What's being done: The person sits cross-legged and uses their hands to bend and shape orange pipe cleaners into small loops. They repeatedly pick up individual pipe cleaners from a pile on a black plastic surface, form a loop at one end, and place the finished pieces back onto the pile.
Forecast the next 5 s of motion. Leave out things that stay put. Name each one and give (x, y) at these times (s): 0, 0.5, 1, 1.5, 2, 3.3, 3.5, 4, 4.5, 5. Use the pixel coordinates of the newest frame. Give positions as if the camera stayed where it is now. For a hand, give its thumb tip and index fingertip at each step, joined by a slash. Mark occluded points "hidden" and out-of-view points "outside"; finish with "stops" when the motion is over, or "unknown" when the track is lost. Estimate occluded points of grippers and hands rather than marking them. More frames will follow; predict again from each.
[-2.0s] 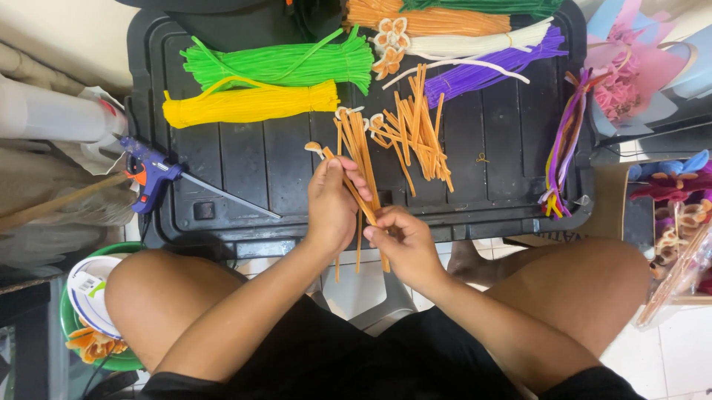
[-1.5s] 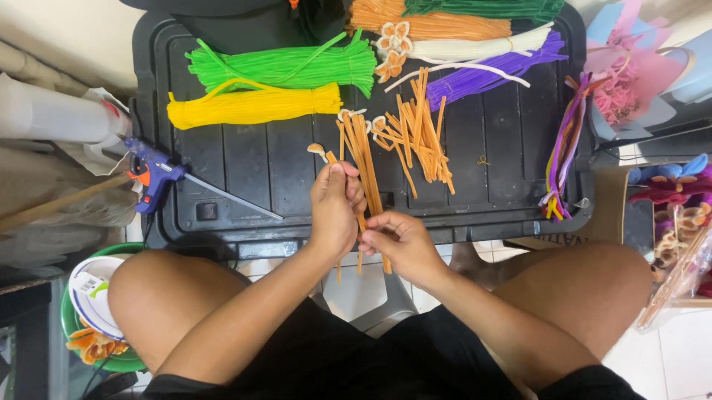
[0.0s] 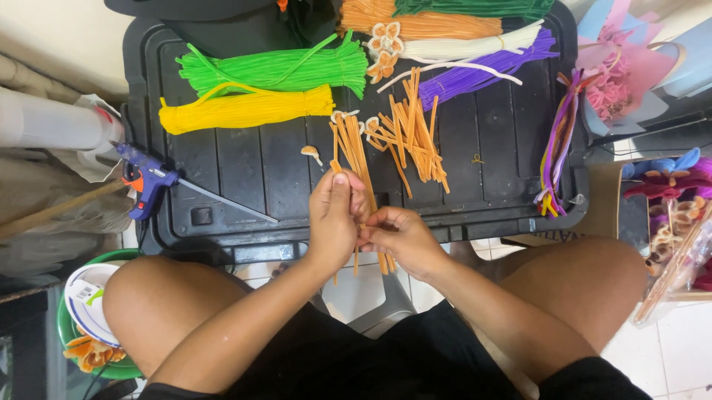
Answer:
orange pipe cleaner: (336, 276) (336, 276) (336, 276) (336, 276) (336, 276) (394, 216) (383, 214) (391, 198) (389, 205) (384, 205)
left hand: (338, 174)/(360, 187) (338, 174)/(361, 187) (338, 171)/(365, 175) (338, 170)/(358, 163) (349, 173)/(361, 166) (352, 172)/(379, 167) (360, 181)/(382, 176) (383, 196)/(392, 221) (386, 206)/(393, 230) (385, 202)/(396, 223)
right hand: (363, 234)/(365, 227) (359, 250)/(363, 245) (361, 243)/(366, 243) (363, 238)/(366, 242) (368, 230)/(369, 231) (381, 217)/(375, 218) (370, 224)/(367, 229) (401, 192)/(403, 168) (397, 197)/(392, 184) (393, 197)/(391, 182)

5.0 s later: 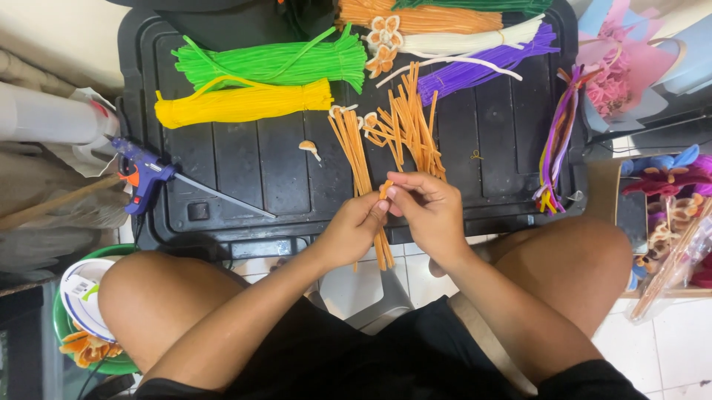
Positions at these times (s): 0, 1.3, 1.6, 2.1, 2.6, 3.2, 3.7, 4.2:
orange pipe cleaner: (383, 196) (340, 187) (339, 187) (341, 186) (350, 200) (408, 124) hidden hidden
left hand: (383, 196)/(394, 218) (327, 166)/(349, 174) (320, 167)/(342, 173) (325, 167)/(348, 172) (346, 176)/(370, 189) (358, 186)/(351, 191) (354, 182)/(356, 189) (347, 169)/(365, 168)
right hand: (390, 191)/(389, 176) (362, 224)/(367, 218) (365, 221)/(368, 215) (368, 217)/(366, 215) (360, 224)/(358, 226) (438, 160)/(437, 159) (369, 198)/(357, 183) (365, 205)/(353, 205)

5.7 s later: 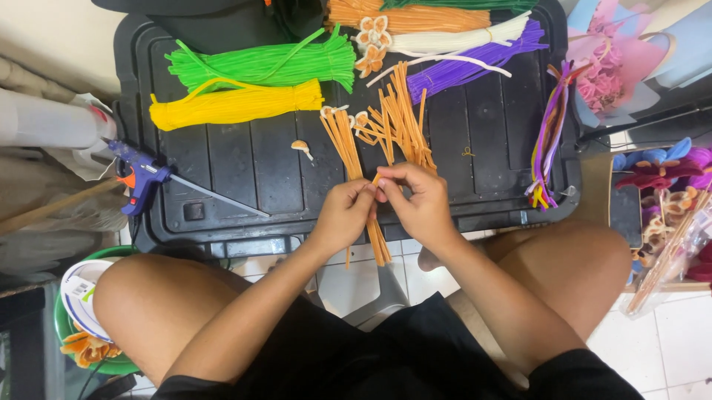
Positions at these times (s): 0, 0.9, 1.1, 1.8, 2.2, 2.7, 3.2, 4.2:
orange pipe cleaner: (373, 187) (351, 202) (337, 185) (341, 188) (342, 187) (346, 192) (383, 131) hidden
orange pipe cleaner: (347, 256) (347, 256) (347, 256) (347, 256) (347, 256) (347, 256) (347, 256) (361, 189)
left hand: (372, 188)/(385, 202) (343, 164)/(358, 174) (323, 154)/(340, 159) (326, 155)/(345, 161) (328, 155)/(345, 164) (333, 157)/(348, 168) (329, 163)/(337, 157) (339, 177)/(344, 186)
right hand: (382, 180)/(375, 171) (375, 189)/(373, 188) (350, 223)/(350, 214) (353, 224)/(351, 218) (354, 227)/(351, 222) (353, 231)/(352, 230) (392, 179)/(394, 184) (361, 201)/(348, 204)

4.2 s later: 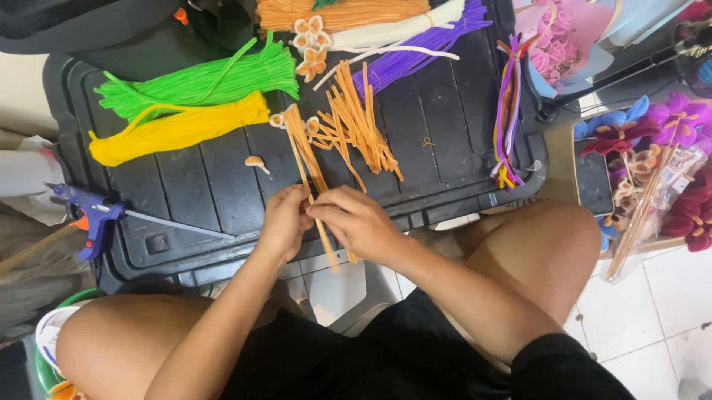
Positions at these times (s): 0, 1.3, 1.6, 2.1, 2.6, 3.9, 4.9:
orange pipe cleaner: (311, 201) (328, 200) (324, 200) (314, 195) (314, 199) (282, 211) (335, 142)
left hand: (304, 185)/(310, 194) (338, 197)/(350, 217) (333, 196)/(348, 211) (327, 192)/(344, 207) (330, 191)/(346, 209) (278, 174)/(294, 183) (308, 169)/(309, 175)
right hand: (321, 210)/(309, 214) (345, 193)/(337, 181) (345, 192)/(337, 173) (342, 193)/(331, 169) (343, 192)/(332, 176) (324, 242)/(328, 247) (353, 190)/(355, 192)

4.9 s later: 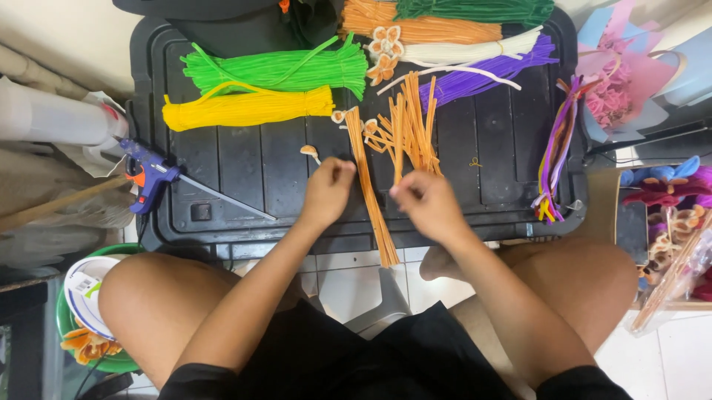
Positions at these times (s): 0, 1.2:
left hand: (351, 166)/(350, 172) (330, 158)/(346, 145)
right hand: (394, 193)/(396, 196) (360, 217)/(356, 218)

